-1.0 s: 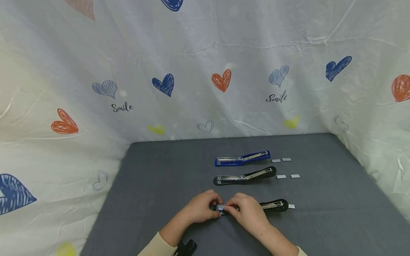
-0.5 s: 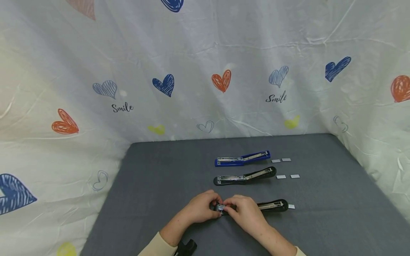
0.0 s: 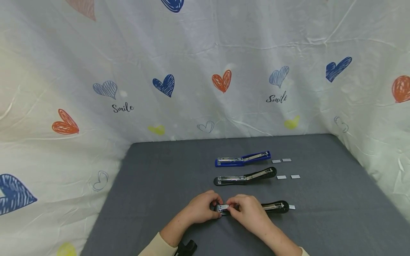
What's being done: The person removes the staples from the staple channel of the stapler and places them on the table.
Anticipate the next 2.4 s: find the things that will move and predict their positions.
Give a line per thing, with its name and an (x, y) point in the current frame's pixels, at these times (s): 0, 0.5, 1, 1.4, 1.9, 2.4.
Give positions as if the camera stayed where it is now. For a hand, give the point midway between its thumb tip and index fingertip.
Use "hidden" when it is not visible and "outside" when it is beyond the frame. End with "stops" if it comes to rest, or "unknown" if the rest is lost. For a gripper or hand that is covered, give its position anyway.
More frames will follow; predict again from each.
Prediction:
silver strip of staples: (224, 207) (234, 205) (252, 201) (265, 201) (286, 197) hidden
right hand: (226, 208) (236, 206) (254, 203) (268, 203) (288, 197) unknown

